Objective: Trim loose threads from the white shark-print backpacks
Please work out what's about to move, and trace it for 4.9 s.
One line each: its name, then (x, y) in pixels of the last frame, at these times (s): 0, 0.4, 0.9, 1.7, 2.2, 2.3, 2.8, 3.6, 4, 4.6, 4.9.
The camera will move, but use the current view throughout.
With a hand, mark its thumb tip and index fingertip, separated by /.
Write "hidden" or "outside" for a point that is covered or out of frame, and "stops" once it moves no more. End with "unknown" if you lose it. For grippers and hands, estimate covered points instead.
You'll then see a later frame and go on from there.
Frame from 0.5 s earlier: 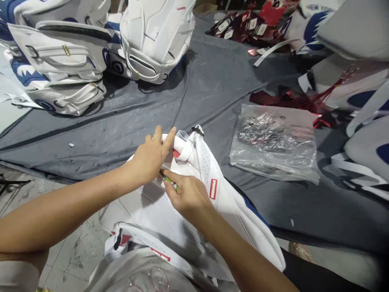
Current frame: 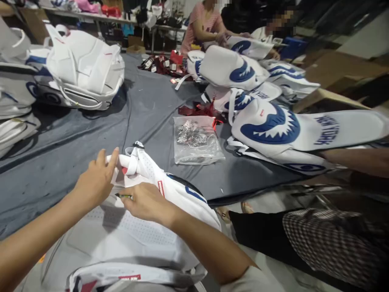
white shark-print backpack: (137, 227) (136, 215) (148, 201) (148, 201) (148, 201) (148, 201) (148, 201) (148, 201) (152, 219) (147, 222) (147, 222)
green thread snips: (125, 196) (214, 174) (189, 162) hidden hidden hidden (204, 173) (231, 221) (176, 184) (140, 218) (142, 211)
clear plastic bag of tags: (196, 140) (196, 140) (199, 139) (195, 145) (194, 147) (195, 147) (198, 148) (193, 148) stops
black and pink tag card: hidden hidden hidden hidden hidden hidden hidden (179, 232) (151, 182) (114, 209) (115, 215)
left hand: (108, 180)/(115, 152) (110, 178)/(114, 151) (185, 151)/(188, 144) (194, 136)/(188, 133) (192, 142)/(187, 143) (192, 142)/(187, 143) (191, 139)/(186, 137) (162, 233)/(174, 235) (110, 203)/(88, 179) (105, 217)/(105, 212) (108, 222)/(110, 224)
right hand: (127, 197)/(121, 199) (205, 174)/(207, 174) (194, 163)/(190, 159) (188, 148)/(186, 145) (189, 155)/(184, 152) (190, 156)/(185, 155) (207, 167)/(201, 167) (193, 208)/(181, 202) (158, 185)/(156, 184) (129, 204)/(120, 210) (123, 221)/(121, 227)

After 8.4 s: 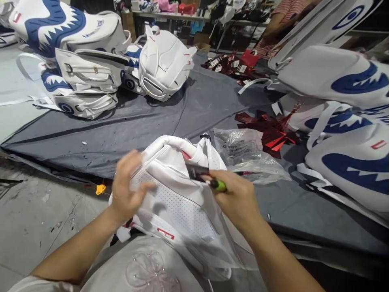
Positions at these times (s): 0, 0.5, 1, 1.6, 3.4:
green thread snips: (217, 185) (173, 181) (172, 180) (161, 159) outside
left hand: (158, 182)/(151, 159) (149, 176)/(146, 158) stops
right hand: (203, 178)/(194, 177) (182, 180)/(177, 183) (179, 178)/(177, 183) (162, 165)/(167, 170) outside

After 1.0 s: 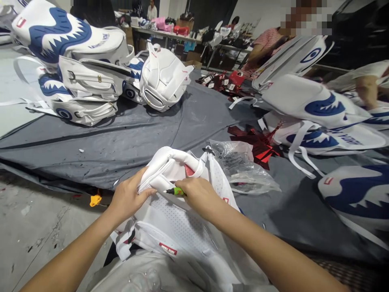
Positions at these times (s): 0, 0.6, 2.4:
green thread snips: (176, 191) (166, 170) outside
right hand: (183, 190)/(180, 194) (167, 177)/(173, 182) outside/(388, 94)

